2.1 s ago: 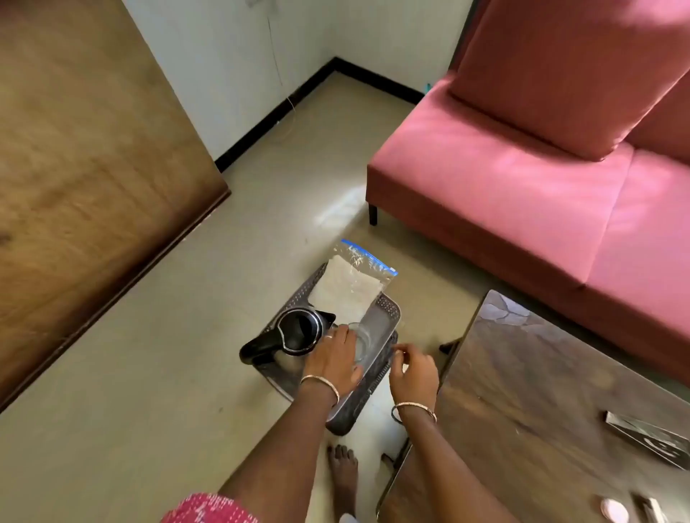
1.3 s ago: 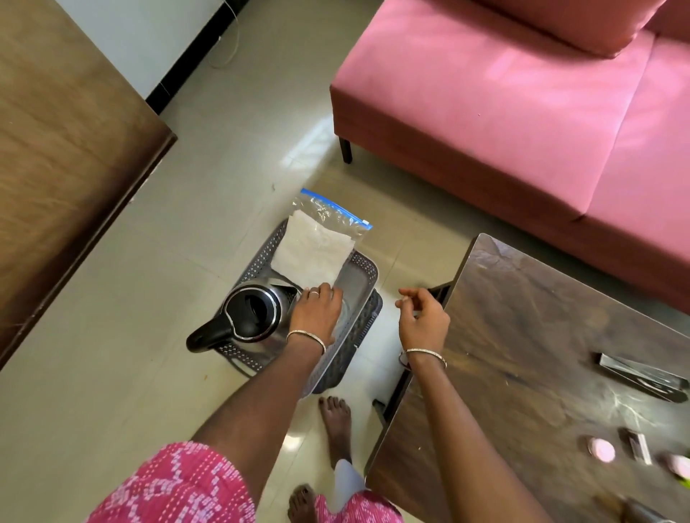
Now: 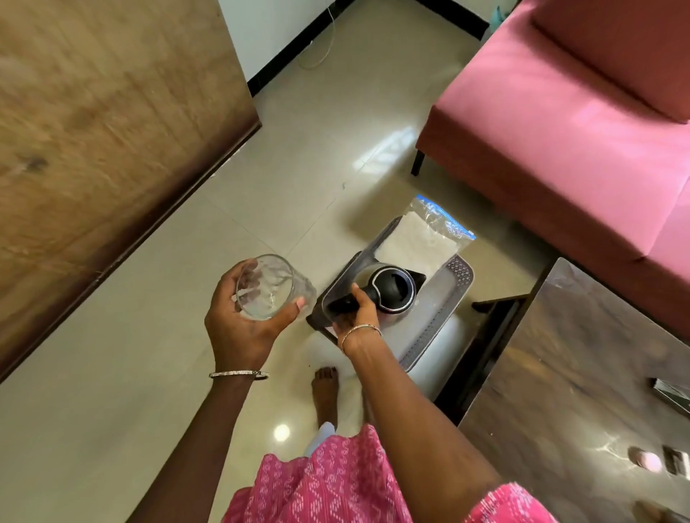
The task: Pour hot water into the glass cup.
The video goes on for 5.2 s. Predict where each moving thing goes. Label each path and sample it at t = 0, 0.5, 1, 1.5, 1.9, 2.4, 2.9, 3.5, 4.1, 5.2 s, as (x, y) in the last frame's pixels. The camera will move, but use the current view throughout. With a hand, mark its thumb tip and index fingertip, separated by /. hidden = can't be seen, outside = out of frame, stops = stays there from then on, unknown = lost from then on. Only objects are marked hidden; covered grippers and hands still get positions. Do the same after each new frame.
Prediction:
clear glass cup: (270, 288) (283, 277) (334, 271) (357, 271) (369, 275) (377, 280) (379, 280) (378, 279) (375, 284) (372, 294)
steel electric kettle with black handle: (383, 293) (399, 294) (414, 296) (454, 298) (483, 307) (494, 304) (497, 301) (498, 302) (498, 312) (490, 321)
left hand: (301, 298)/(257, 263) (315, 295)/(274, 254) (360, 301)/(333, 247) (381, 308)/(358, 249) (396, 315)/(369, 251) (403, 317)/(377, 252) (407, 316)/(379, 250) (403, 313)/(378, 250) (401, 319)/(376, 256) (397, 330)/(374, 269)
right hand: (343, 284)/(342, 294) (379, 316)/(381, 322) (424, 320)/(444, 339) (501, 314)/(524, 309) (511, 315)/(543, 298) (512, 304)/(549, 286) (513, 301)/(559, 290) (517, 304)/(558, 290) (518, 316)/(562, 302) (502, 327)/(542, 312)

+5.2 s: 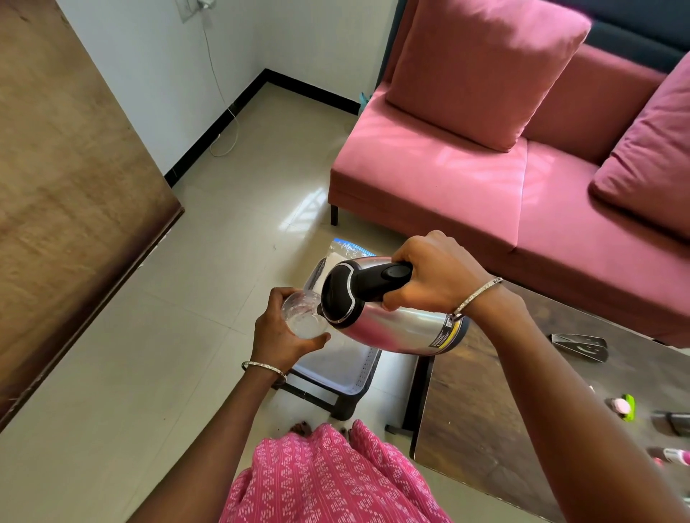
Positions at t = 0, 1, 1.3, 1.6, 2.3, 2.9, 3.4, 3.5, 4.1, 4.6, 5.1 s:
clear glass cup: (304, 314) (302, 309) (301, 308) (303, 307) (311, 303) (310, 301) stops
left hand: (331, 337)/(301, 294) (328, 333)/(297, 287) (327, 331)/(296, 287) (329, 330)/(300, 285) (335, 327)/(306, 283) (334, 323)/(305, 280) (331, 325)/(304, 283) (331, 325)/(303, 284) (331, 326)/(304, 283) (333, 327)/(305, 283) (329, 324)/(301, 281)

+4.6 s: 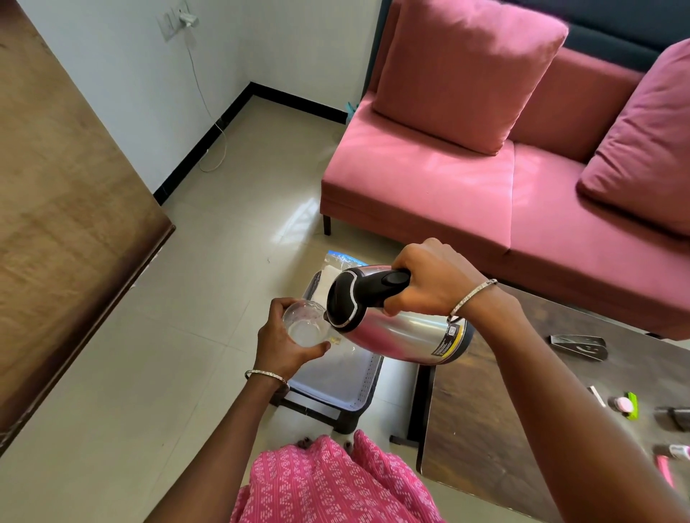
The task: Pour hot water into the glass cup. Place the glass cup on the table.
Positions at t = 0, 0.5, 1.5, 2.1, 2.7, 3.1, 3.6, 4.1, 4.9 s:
clear glass cup: (306, 324) (302, 322) (233, 323) (236, 326) (242, 340) (243, 343) (254, 343) (346, 379) outside
steel electric kettle with black handle: (394, 315) (388, 315) (317, 311) (314, 336) (322, 334) stops
left hand: (332, 347)/(301, 303) (327, 343)/(296, 301) (263, 345)/(227, 313) (266, 348)/(228, 316) (272, 361)/(235, 327) (273, 364)/(235, 328) (283, 368)/(248, 328) (367, 407)/(343, 347) outside
right hand: (386, 308)/(410, 291) (381, 306)/(405, 291) (318, 306)/(327, 315) (314, 349)/(321, 361) (306, 353)/(313, 369) (288, 339)/(303, 351) (300, 360)/(299, 367) (353, 405)/(349, 352) outside

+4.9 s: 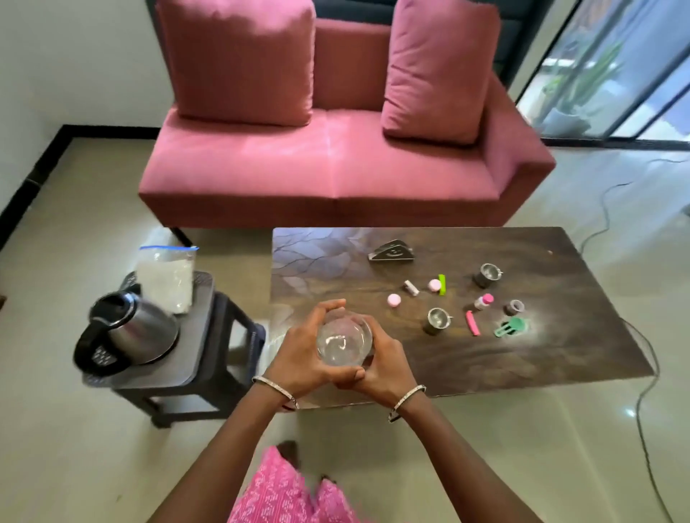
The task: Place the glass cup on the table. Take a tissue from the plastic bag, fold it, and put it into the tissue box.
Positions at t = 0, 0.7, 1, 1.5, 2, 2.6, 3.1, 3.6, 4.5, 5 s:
clear glass cup: (344, 340) (490, 267) (501, 244) (486, 235) (460, 243) (454, 248) stops
left hand: (367, 377)/(346, 302) (506, 283)/(489, 245) (518, 254)/(500, 225) (501, 242)/(482, 222) (471, 251)/(458, 233) (465, 253)/(450, 236) (455, 255)/(446, 239) (434, 265)/(438, 257) (273, 328)/(274, 323) (165, 317)/(169, 314)
right hand: (333, 377)/(346, 318) (478, 283)/(499, 251) (493, 253)/(506, 228) (484, 242)/(490, 223) (461, 248)/(463, 231) (454, 252)/(455, 236) (460, 259)/(459, 243) (474, 264)/(467, 261) (306, 310)/(303, 313) (215, 290)/(212, 293)

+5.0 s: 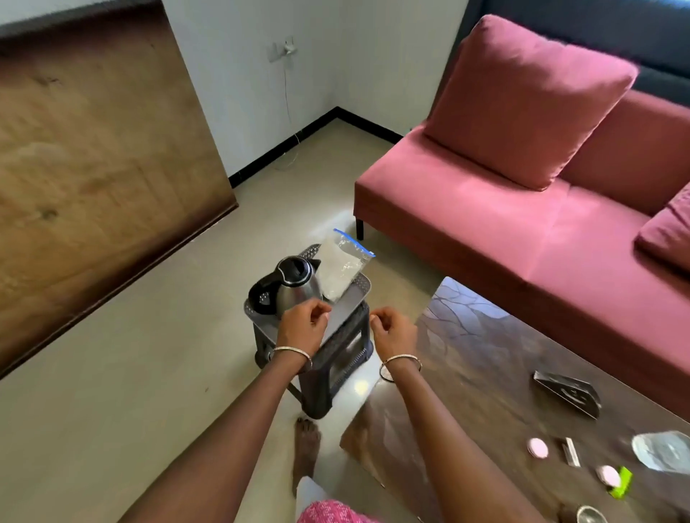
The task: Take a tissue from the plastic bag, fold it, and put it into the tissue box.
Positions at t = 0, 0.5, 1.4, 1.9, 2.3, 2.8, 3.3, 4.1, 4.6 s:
clear zip bag of tissues with blue seal: (341, 264) (341, 264) (343, 245) (367, 243) (361, 291) (393, 372) (496, 414) outside outside
left hand: (325, 315)/(329, 313) (330, 239)/(334, 237) (347, 250)/(347, 240) (351, 241)/(356, 235) (358, 261)/(364, 261) (400, 316)/(404, 327) (484, 336)/(492, 347) outside outside
right hand: (374, 317)/(370, 317) (373, 257)/(369, 256) (356, 243)/(361, 242) (355, 241)/(357, 231) (360, 264)/(368, 257) (427, 357)/(429, 354) (619, 475)/(630, 476) outside outside

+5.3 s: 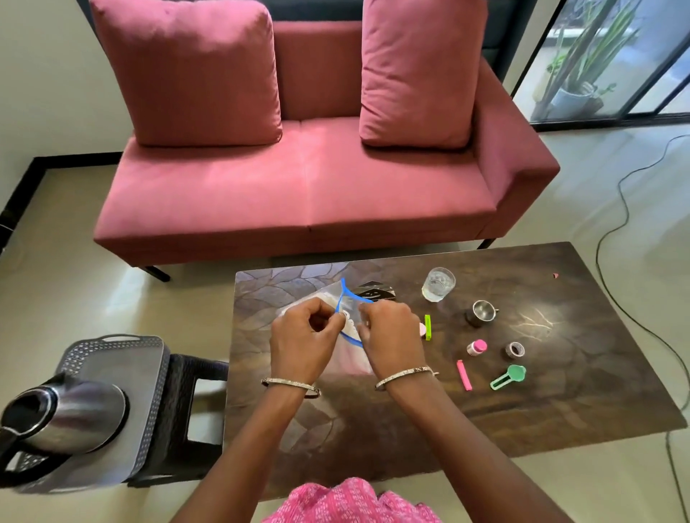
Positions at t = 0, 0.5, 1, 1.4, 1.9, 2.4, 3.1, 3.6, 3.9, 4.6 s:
clear zip bag of tissues with blue seal: (336, 324) (336, 308) (326, 303) (327, 312) (333, 325) (339, 342) (335, 327) (351, 378) (328, 385) (310, 375)
white paper tissue: hidden hidden hidden hidden (344, 315) (377, 288) (360, 325) (385, 379) (342, 340) (347, 304)
left hand: (340, 312)/(338, 323) (342, 304)/(338, 312) (334, 308)/(336, 314) (330, 316)/(329, 322) (324, 320)/(323, 331) (318, 327)/(320, 334) (325, 315)/(325, 321) (315, 365)/(308, 324) (300, 375)/(301, 372) (290, 356)/(277, 342)
right hand: (366, 310)/(363, 310) (355, 320)/(341, 309) (336, 315)/(337, 303) (349, 312)/(345, 314) (347, 300)/(354, 303) (416, 267)/(422, 260) (356, 349)/(363, 341) (356, 373)/(358, 369) (346, 358)/(350, 357) (356, 311)/(346, 304)

